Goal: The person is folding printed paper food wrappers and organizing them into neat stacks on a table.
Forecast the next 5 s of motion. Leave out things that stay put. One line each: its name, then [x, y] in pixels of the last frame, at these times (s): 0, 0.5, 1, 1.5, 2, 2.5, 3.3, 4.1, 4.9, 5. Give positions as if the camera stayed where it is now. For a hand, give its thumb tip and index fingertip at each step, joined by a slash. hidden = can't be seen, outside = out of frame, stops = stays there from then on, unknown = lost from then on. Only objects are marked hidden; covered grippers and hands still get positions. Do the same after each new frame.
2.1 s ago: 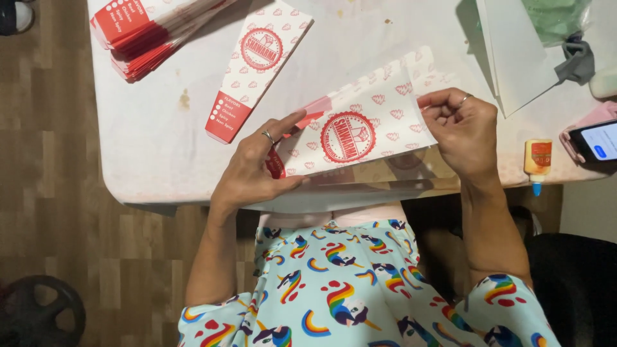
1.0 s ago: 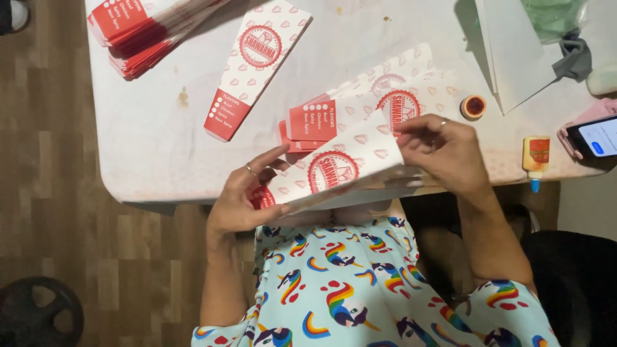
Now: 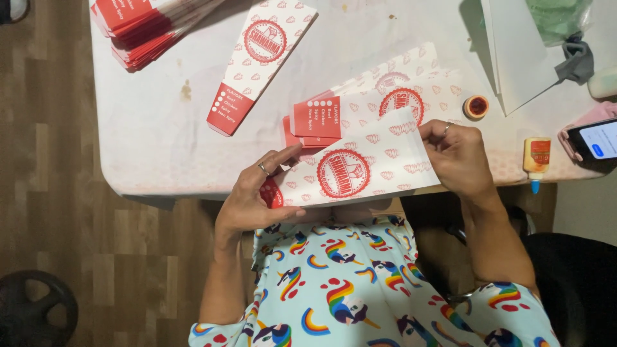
bunch of red and white shawarma wrappers: [343, 173] [258, 171] [297, 172] [264, 174] [308, 174] [349, 174] [212, 178] [319, 176] [325, 181] [326, 180]
left hand: [306, 212]/[298, 143] [228, 214]/[202, 162] [260, 217]/[242, 154] [235, 216]/[210, 157] [272, 217]/[256, 153] [309, 217]/[303, 146] [197, 233]/[155, 176] [281, 213]/[269, 152] [284, 220]/[275, 156] [285, 219]/[276, 155]
right hand: [406, 143]/[406, 140] [455, 109]/[466, 98] [429, 123]/[433, 114] [456, 121]/[454, 102] [430, 128]/[427, 126] [415, 148]/[415, 137] [492, 104]/[476, 100] [435, 137]/[443, 120] [397, 151]/[399, 149] [407, 146]/[407, 141]

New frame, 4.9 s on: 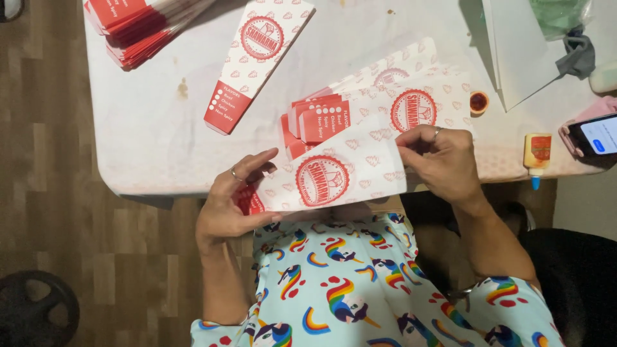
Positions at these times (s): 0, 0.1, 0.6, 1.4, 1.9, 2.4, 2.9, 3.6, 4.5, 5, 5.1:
bunch of red and white shawarma wrappers: [323, 178] [323, 177] [191, 169] [403, 127] [384, 120] [374, 118] [374, 118] [374, 118] hidden hidden hidden
bunch of red and white shawarma wrappers: [256, 56] [256, 56] [256, 56] [256, 56] [256, 56] [256, 56] [256, 56] [258, 54] [352, 141] [350, 151] [339, 153]
left hand: [281, 217]/[272, 153] [282, 216]/[273, 152] [173, 231]/[130, 173] [361, 166]/[360, 103] [343, 140]/[365, 81] [375, 155]/[361, 90] [367, 145]/[361, 99] [267, 76]/[219, 47] [307, 175]/[309, 115] [304, 188]/[300, 120] [294, 185]/[286, 125]
right hand: [396, 147]/[398, 146] [406, 143]/[405, 137] [482, 105]/[478, 104] [487, 116]/[479, 100] [411, 154]/[396, 87] [389, 146]/[389, 84] [382, 133]/[373, 100] [411, 124]/[415, 73] [414, 110]/[421, 97] [423, 123]/[426, 99] [426, 123]/[436, 99]

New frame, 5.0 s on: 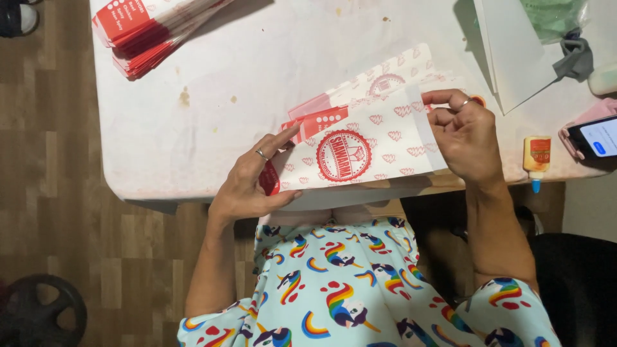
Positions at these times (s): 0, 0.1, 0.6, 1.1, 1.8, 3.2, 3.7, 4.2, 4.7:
bunch of red and white shawarma wrappers: [344, 155] [334, 157] [223, 170] [338, 173] [215, 177] [212, 174] [326, 173] [282, 172] [295, 180]
left hand: [301, 192]/[295, 126] [291, 190]/[282, 131] [195, 225]/[161, 170] [294, 210]/[283, 154] [195, 226]/[164, 176] [194, 226]/[157, 175] [283, 211]/[273, 148] [249, 213]/[228, 157] [257, 223]/[242, 161]
right hand: [418, 127]/[420, 104] [421, 127]/[430, 103] [484, 93]/[473, 90] [411, 141]/[413, 133] [485, 83]/[498, 81] [470, 101]/[462, 108] [386, 145]/[387, 141] [461, 113]/[456, 101] [406, 129]/[405, 122]

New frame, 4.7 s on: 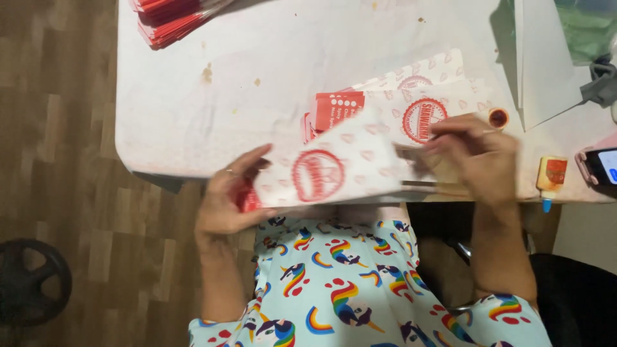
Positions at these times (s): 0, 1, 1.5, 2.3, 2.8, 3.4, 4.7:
bunch of red and white shawarma wrappers: [319, 174] [261, 164] [350, 173] [243, 157] [407, 141] [401, 120] hidden
left hand: [275, 214]/[265, 149] [231, 216]/[203, 153] [308, 209]/[305, 142] [210, 216]/[177, 154] [352, 167]/[363, 103] [364, 147]/[397, 83] outside
right hand: [436, 136]/[436, 129] [525, 104]/[515, 97] [416, 155]/[420, 147] [525, 105]/[512, 97] [469, 127]/[468, 119] [413, 166]/[403, 86] [328, 29]/[330, 19]

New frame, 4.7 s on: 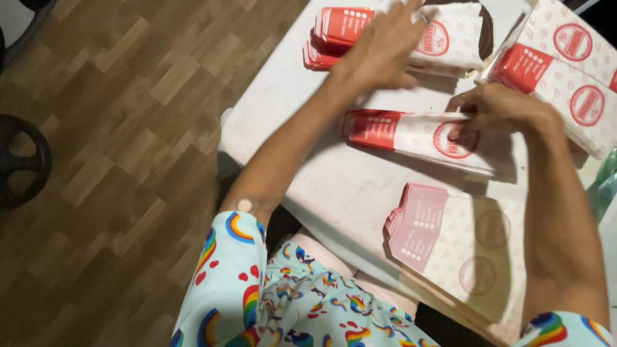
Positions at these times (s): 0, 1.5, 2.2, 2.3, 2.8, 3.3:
bunch of red and white shawarma wrappers: [429, 138] [404, 133] stops
thick stack of red and white wrappers: [410, 40] [410, 40] [395, 25] [400, 27] [420, 22] [413, 32]
left hand: [416, 86]/[436, 11] [380, 72]/[357, 8] [347, 56]/[341, 29] [350, 63]/[339, 26] [360, 56]/[350, 29] [357, 43]/[342, 12]
right hand: [454, 138]/[460, 131] [368, 67]/[367, 9] [398, 43]/[385, 20] [393, 48]/[393, 27] unknown

